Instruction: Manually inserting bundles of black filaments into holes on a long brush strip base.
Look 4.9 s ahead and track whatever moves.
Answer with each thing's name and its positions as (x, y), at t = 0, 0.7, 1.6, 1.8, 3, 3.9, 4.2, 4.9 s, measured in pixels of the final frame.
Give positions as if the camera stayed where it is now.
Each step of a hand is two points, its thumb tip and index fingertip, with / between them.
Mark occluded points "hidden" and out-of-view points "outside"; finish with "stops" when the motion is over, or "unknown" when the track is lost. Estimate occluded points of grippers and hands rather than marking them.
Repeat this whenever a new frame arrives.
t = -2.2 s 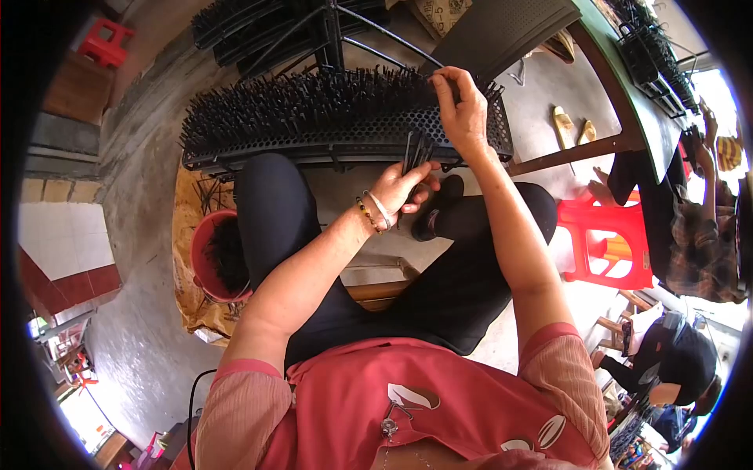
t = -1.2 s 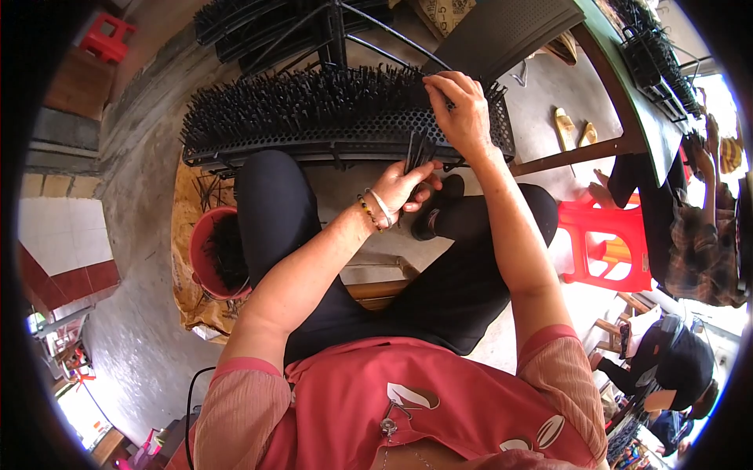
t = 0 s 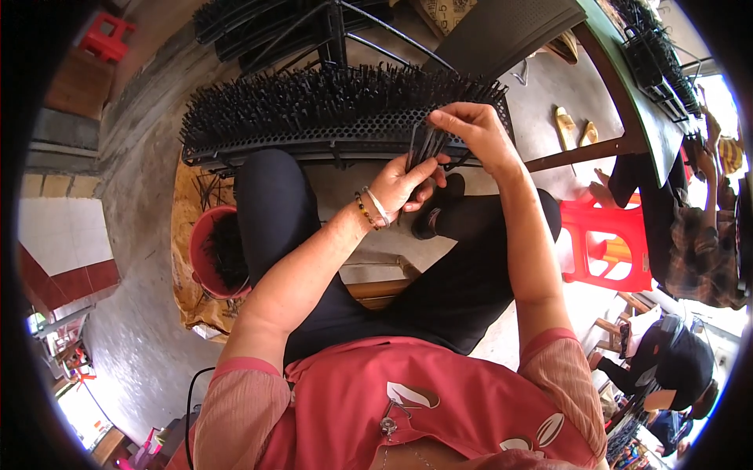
left hand: (431, 159)/(446, 161) (419, 149)/(435, 158) (423, 159)/(437, 169) (423, 159)/(436, 169) unknown
right hand: (436, 116)/(434, 119) (465, 93)/(459, 96) (461, 79)/(461, 74) (461, 79)/(460, 74) (459, 88)/(457, 86) (455, 86)/(455, 81) (454, 90)/(453, 83) (445, 97)/(443, 89)

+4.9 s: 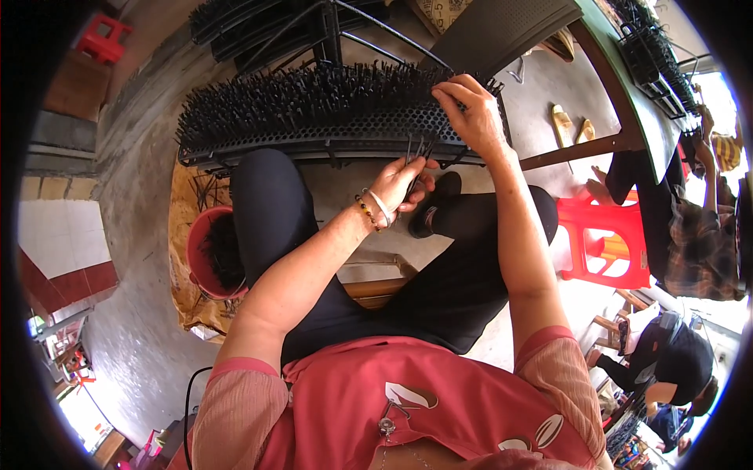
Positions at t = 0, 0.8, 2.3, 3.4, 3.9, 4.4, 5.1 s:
bundle of black filaments: (416, 155) (412, 152) (379, 154) (387, 167) (384, 164) stops
left hand: (420, 158)/(433, 167) (417, 156)/(429, 159) (395, 163)/(402, 162) (393, 167)/(410, 167) (394, 164)/(408, 163) stops
right hand: (440, 95)/(438, 88) (448, 92)/(448, 84) (417, 87)/(412, 81) (379, 96)/(378, 83) (379, 89)/(387, 88) (379, 90)/(387, 87) (377, 90)/(380, 79)

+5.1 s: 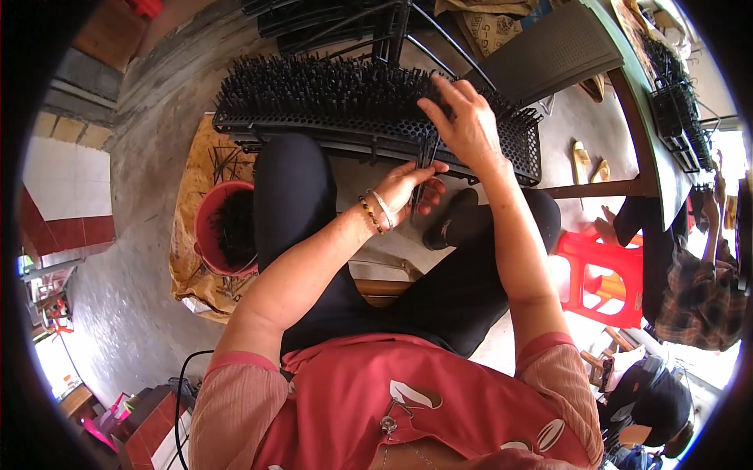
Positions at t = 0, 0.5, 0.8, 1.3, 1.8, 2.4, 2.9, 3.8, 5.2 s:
right hand: (433, 98)/(438, 88) (443, 129)/(441, 132) (477, 98)/(472, 96) (465, 95)/(466, 88) (458, 98)/(463, 89) (445, 109)/(445, 93) (447, 107)/(445, 96) (457, 122)/(453, 125) (457, 112)/(457, 103)

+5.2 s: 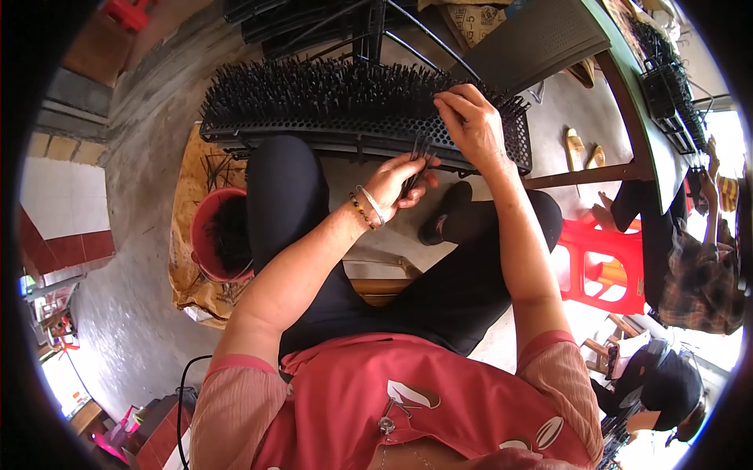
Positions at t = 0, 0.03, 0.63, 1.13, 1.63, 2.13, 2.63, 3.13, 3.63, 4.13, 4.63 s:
right hand: (442, 105)/(441, 96) (441, 105)/(440, 97) (441, 104)/(441, 94) (429, 135)/(429, 134) (479, 96)/(473, 98) (477, 89)/(478, 83) (480, 91)/(478, 87) (473, 93)/(472, 88) (465, 103)/(468, 97) (463, 105)/(465, 98) (464, 101)/(464, 89)

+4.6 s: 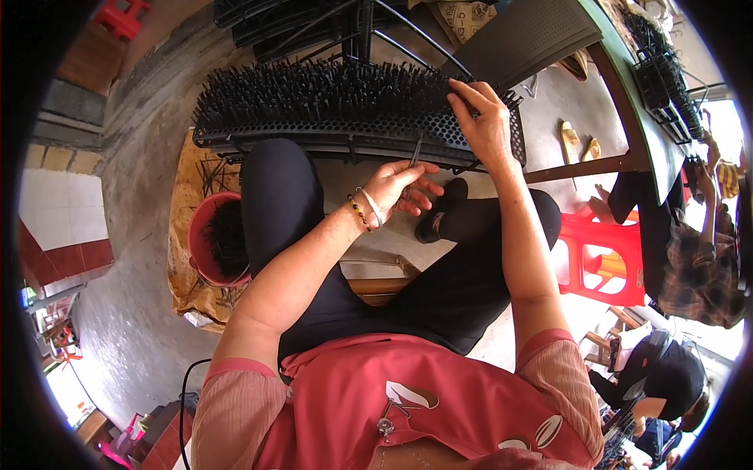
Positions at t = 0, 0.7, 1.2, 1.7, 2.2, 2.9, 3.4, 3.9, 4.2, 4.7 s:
bundle of black filaments: (415, 156) (416, 156) (453, 107) (458, 97) hidden hidden hidden hidden hidden hidden
left hand: (421, 165)/(436, 171) (420, 158)/(439, 164) (424, 166)/(437, 158) (430, 179)/(440, 167) stops
right hand: (454, 97)/(455, 85) (443, 110)/(445, 101) (476, 89)/(473, 86) (466, 91)/(468, 88) (444, 99)/(448, 90) (450, 96)/(450, 86) (450, 100)/(450, 89) stops

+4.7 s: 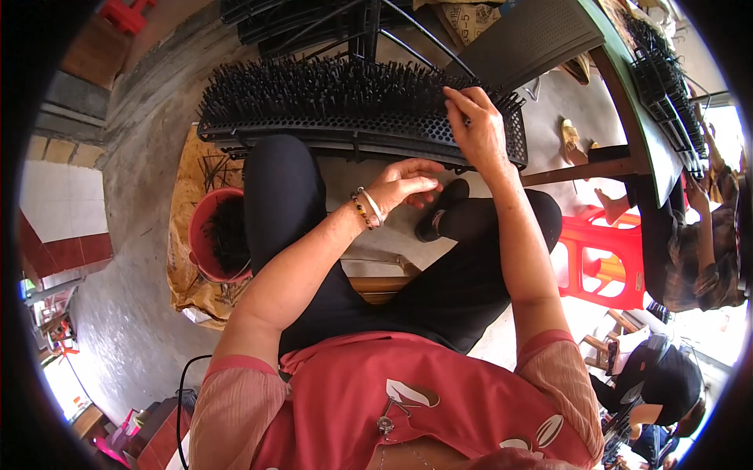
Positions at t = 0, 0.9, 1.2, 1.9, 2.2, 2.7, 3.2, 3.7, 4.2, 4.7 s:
right hand: (452, 104)/(448, 91) (453, 101)/(449, 91) (452, 104)/(447, 93) (448, 105)/(451, 97) (462, 95)/(462, 84) (472, 88)/(473, 67) (467, 79)/(466, 59) (455, 78)/(450, 67) (455, 80)/(451, 71) (453, 82)/(447, 74)

